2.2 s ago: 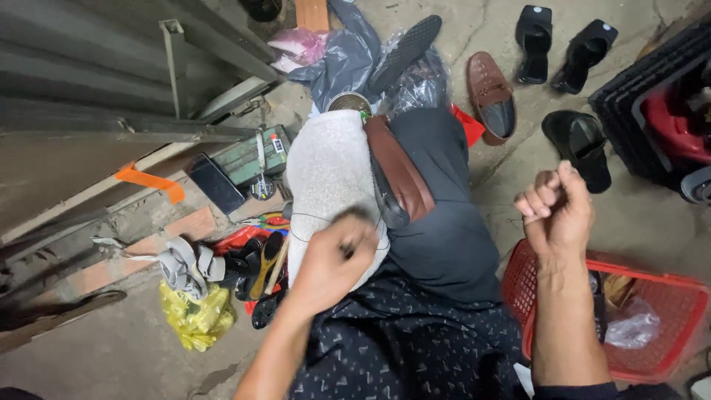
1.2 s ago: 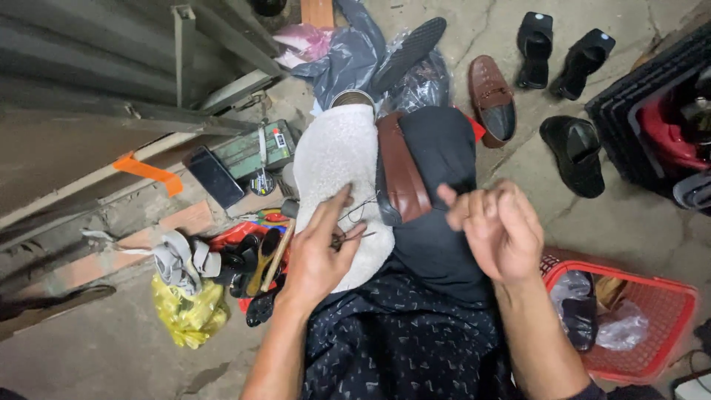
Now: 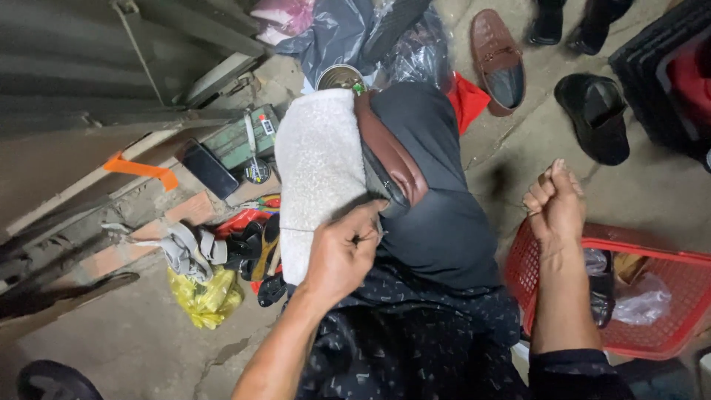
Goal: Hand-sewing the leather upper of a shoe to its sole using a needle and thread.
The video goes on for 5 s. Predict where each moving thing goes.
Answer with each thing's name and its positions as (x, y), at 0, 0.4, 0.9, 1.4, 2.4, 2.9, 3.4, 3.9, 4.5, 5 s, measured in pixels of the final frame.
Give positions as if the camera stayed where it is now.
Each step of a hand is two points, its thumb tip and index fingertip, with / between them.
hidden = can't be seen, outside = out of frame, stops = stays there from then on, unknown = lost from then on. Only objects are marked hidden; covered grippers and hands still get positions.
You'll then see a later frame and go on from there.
brown leather loafer: (388, 153) (383, 165) (371, 166) (384, 165) (373, 170) (369, 157) (368, 148) (344, 163) stops
wooden-handled sewing awl: (357, 237) (279, 248) (303, 261) (331, 253) (330, 246) (338, 228) (311, 229) (286, 230) (291, 219) (293, 220)
black sewing thread: (300, 230) (328, 215) (304, 232) (304, 232) (304, 232) (304, 232) (304, 232) hidden hidden hidden
left hand: (366, 234)/(356, 251) (300, 238)/(291, 209) (309, 277)/(311, 251) (331, 273)/(341, 247) (315, 269)/(340, 243) (330, 256)/(353, 222) (344, 225)/(359, 207) (287, 242)/(292, 225) (290, 230)/(300, 216) (292, 227)/(302, 211)
right hand: (556, 161)/(552, 180) (404, 235)/(407, 185) (365, 229)/(366, 219) (386, 222)/(383, 216) (364, 236)/(369, 228) (361, 222)/(362, 217) (360, 213)/(360, 213) (530, 167)/(540, 178) (387, 221)/(381, 217) (355, 195)/(349, 184)

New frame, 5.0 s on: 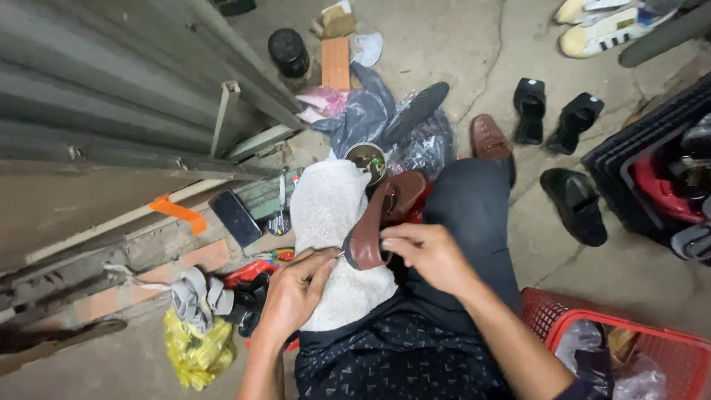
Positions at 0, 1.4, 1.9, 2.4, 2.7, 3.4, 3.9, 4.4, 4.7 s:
brown leather loafer: (378, 218) (390, 239) (396, 238) (407, 236) (401, 233) (395, 232) (398, 226) stops
wooden-handled sewing awl: (333, 258) (359, 262) (263, 297) (320, 267) (347, 285) (349, 302) (338, 271) (356, 282) (372, 276)
black sewing thread: hidden hidden (342, 263) (369, 263) (375, 265) (346, 270) (374, 258) (379, 259) (382, 259)
left hand: (334, 264)/(340, 252) (367, 266)/(344, 271) (285, 289)/(263, 319) (342, 260)/(338, 274) (386, 281)/(373, 270) (369, 286)/(352, 312) (363, 257)/(354, 257) (365, 274)/(364, 247) (377, 262)/(373, 239)
right hand: (386, 243)/(380, 234) (409, 240)/(421, 257) (419, 240)/(441, 254) (482, 236)/(491, 214) (410, 270)/(413, 232) (381, 276)/(377, 247) (385, 274)/(387, 245) stops

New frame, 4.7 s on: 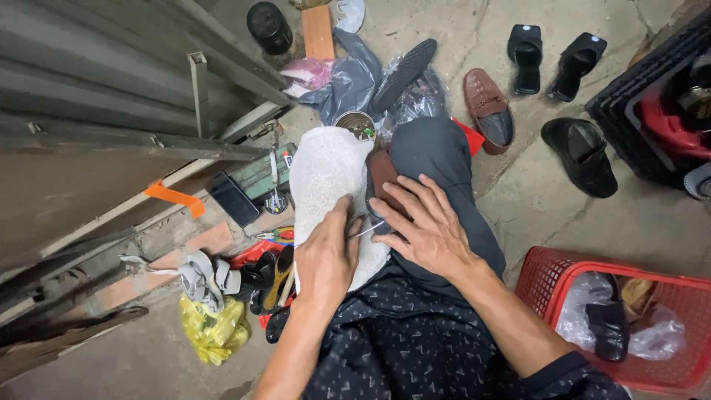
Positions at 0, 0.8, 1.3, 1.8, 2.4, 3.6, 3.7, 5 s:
brown leather loafer: (381, 184) (381, 182) (381, 183) (382, 185) (384, 189) (396, 193) (397, 192) (384, 161)
wooden-handled sewing awl: (353, 237) (352, 246) (344, 229) (315, 246) (154, 324) (375, 242) (362, 246) (335, 214)
black sewing thread: (359, 218) (315, 234) (357, 214) (356, 217) (332, 220) (322, 232) (321, 231) (347, 197)
left hand: (358, 222)/(351, 200) (375, 235)/(377, 194) (353, 224)/(337, 216) (345, 238)/(339, 205) (163, 298)/(136, 305) (382, 234)/(392, 222) (375, 236)/(387, 227) (359, 210)/(346, 177)
right hand: (373, 235)/(370, 203) (375, 231)/(378, 216) (371, 233)/(371, 202) (372, 231)/(372, 201) (463, 192)/(451, 209) (548, 173)/(547, 182) (538, 180)/(538, 184) (377, 195)/(373, 188)

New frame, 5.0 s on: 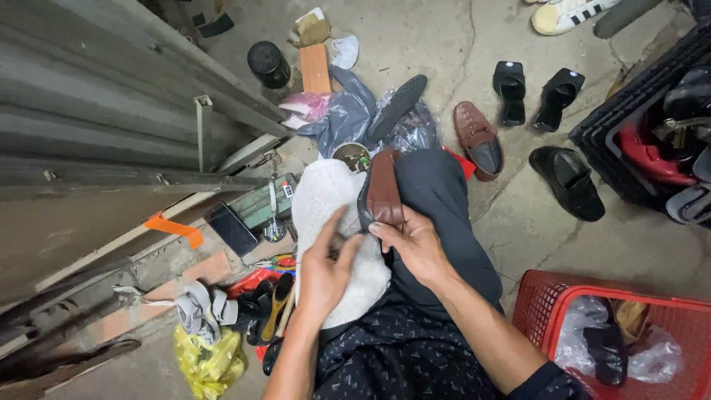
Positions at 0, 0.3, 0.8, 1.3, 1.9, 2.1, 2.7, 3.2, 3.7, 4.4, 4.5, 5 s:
brown leather loafer: (382, 192) (381, 193) (380, 202) (375, 199) (373, 196) (376, 190) (372, 195) (365, 198) (355, 203) (357, 211) (360, 212) (361, 216)
wooden-handled sewing awl: (337, 244) (303, 255) (341, 254) (340, 254) (341, 250) (347, 246) (328, 252) (309, 254) (307, 254) (310, 250) (311, 249) (318, 240)
black sewing thread: (348, 228) (324, 213) (324, 213) (324, 213) (324, 213) (324, 213) (324, 213) (309, 215) (299, 218) (304, 218) stops
left hand: (360, 240)/(347, 208) (312, 267)/(310, 237) (343, 264)/(349, 239) (339, 267)/(349, 248) (333, 269)/(354, 246) (340, 267)/(356, 243) (330, 261)/(334, 248) (310, 266)/(314, 250) (305, 270)/(310, 251) (311, 265)/(318, 260) (310, 263)/(320, 259) (317, 251)/(330, 245)
right hand: (376, 225)/(373, 218) (375, 228)/(372, 218) (376, 230)/(377, 227) (372, 231)/(372, 229) (363, 244)/(363, 238) (367, 239)/(369, 239) (373, 256)/(366, 233) (421, 234)/(417, 225) (419, 247)/(409, 245) (352, 235)/(336, 228) (352, 239)/(335, 230) (349, 236)/(343, 228)

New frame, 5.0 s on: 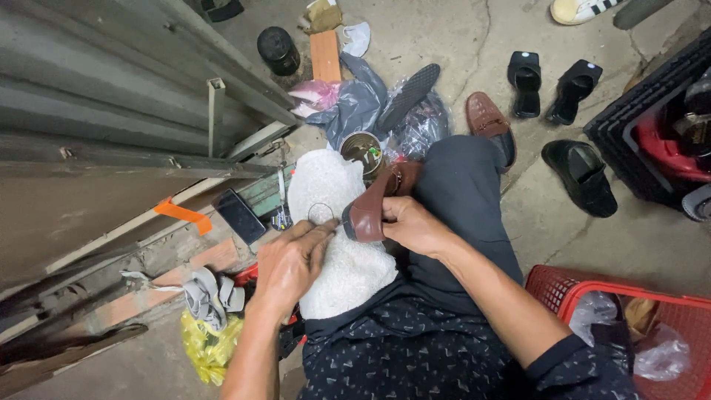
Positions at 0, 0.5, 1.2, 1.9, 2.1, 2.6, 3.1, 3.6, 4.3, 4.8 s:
brown leather loafer: (374, 204) (374, 203) (385, 203) (385, 203) (385, 203) (385, 201) (391, 204) stops
wooden-handled sewing awl: (330, 228) (340, 230) (304, 260) (344, 204) (352, 204) (337, 280) (337, 262) (346, 257) (192, 300) (359, 260)
black sewing thread: (320, 203) (324, 205) (333, 213) (365, 216) (364, 213) (339, 206) (342, 209) (358, 227) (339, 241) (321, 246)
left hand: (329, 238)/(342, 233) (349, 233)/(340, 240) (328, 255)/(312, 267) (350, 206)/(357, 186) (357, 207)/(352, 222) (356, 265)/(350, 288) (347, 250)/(332, 268) (365, 247)/(368, 246) (203, 290)/(195, 285) (368, 244)/(379, 240)
right hand: (361, 225)/(354, 217) (389, 216)/(389, 218) (454, 183)/(460, 185) (661, 211)/(628, 203) (547, 179)/(589, 128) (415, 219)/(400, 198) (439, 221)/(421, 218) (474, 203)/(465, 185) (489, 202)/(514, 224) (502, 164)/(493, 180)

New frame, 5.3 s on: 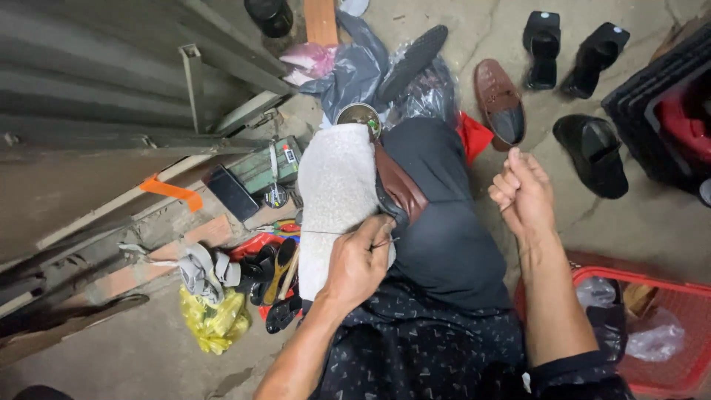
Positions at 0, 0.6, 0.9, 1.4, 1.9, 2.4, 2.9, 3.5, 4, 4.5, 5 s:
brown leather loafer: (398, 187) (388, 187) (386, 187) (387, 184) (386, 183) (380, 183) (377, 182) (377, 207) (378, 221) (381, 206) (380, 199)
wooden-handled sewing awl: (372, 246) (317, 250) (332, 247) (347, 250) (348, 250) (343, 244) (320, 248) (293, 253) (295, 243) (298, 215) (303, 214)
black sewing thread: (319, 232) (335, 224) (307, 243) (307, 243) (307, 243) (307, 243) (307, 243) hidden hidden hidden hidden
left hand: (388, 227)/(396, 224) (331, 253)/(329, 226) (336, 267)/(335, 233) (341, 271)/(350, 245) (340, 267)/(350, 241) (336, 264)/(355, 242) (350, 247)/(364, 225) (274, 270)/(298, 246) (276, 256)/(296, 235) (283, 226)/(301, 210) (301, 223)/(308, 226)
right hand: (515, 154)/(512, 167) (383, 221)/(385, 215) (379, 226)/(382, 219) (383, 229)/(380, 213) (381, 230)/(379, 215) (369, 232)/(372, 230) (368, 224)/(377, 234) (564, 265)/(553, 288) (366, 254)/(364, 233) (346, 221)/(344, 230) (390, 219)/(378, 216)

